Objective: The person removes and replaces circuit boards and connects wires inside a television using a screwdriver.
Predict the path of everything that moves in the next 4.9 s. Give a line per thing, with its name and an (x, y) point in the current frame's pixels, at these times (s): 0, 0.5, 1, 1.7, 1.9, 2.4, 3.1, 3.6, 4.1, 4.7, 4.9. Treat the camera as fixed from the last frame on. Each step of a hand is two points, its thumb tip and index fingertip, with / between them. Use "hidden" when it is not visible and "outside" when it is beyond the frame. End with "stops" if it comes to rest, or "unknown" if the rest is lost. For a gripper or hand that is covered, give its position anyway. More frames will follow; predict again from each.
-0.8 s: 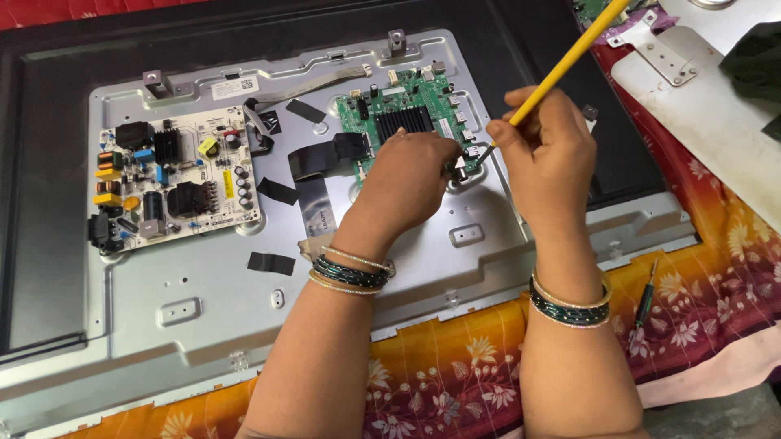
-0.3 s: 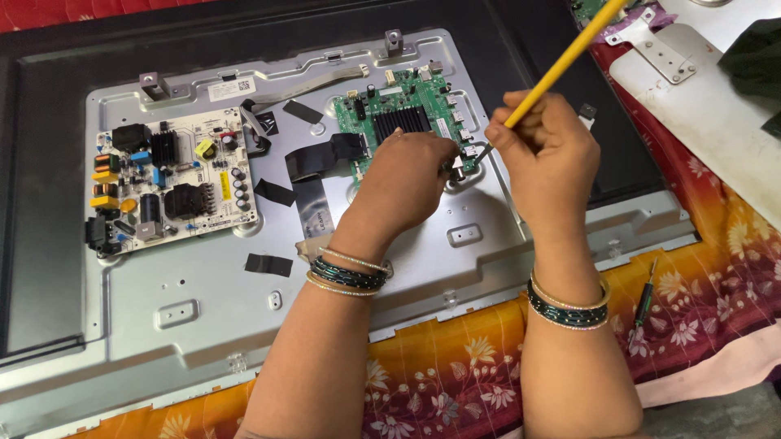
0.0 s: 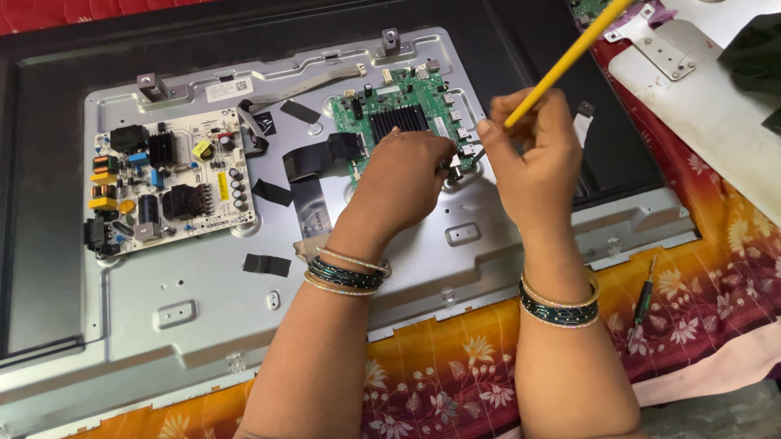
long yellow screwdriver: (555, 72) (566, 74) (569, 72) (563, 78) (567, 77) (560, 79) (558, 80) (537, 77) (537, 77) (547, 81) (554, 82)
left hand: (440, 166)/(451, 161) (443, 166)/(453, 158) (440, 167)/(452, 158) (444, 169)/(453, 158) (445, 169)/(452, 160) (447, 171)/(454, 157) (450, 171)/(453, 159) stops
right hand: (486, 124)/(505, 104) (494, 125)/(515, 93) (503, 121)/(527, 89) (506, 116)/(540, 75) (505, 119)/(538, 79) (502, 117)/(530, 84) (509, 116)/(542, 78) (497, 120)/(523, 89) (498, 120)/(521, 94) (514, 117)/(528, 87) (502, 117)/(528, 88)

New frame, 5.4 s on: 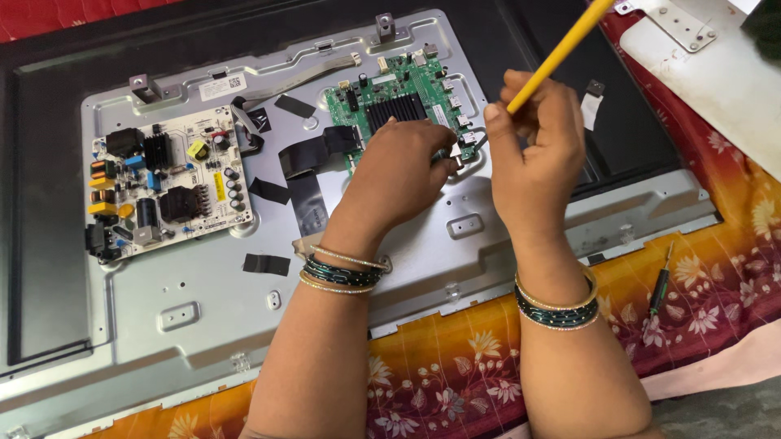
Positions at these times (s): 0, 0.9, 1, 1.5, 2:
long yellow screwdriver: (549, 66) (523, 65) (520, 63) (544, 65) (534, 65)
right hand: (495, 107)/(512, 81) (485, 110)/(505, 76) (483, 113)/(499, 84) (498, 109)/(509, 88) (475, 113)/(491, 85)

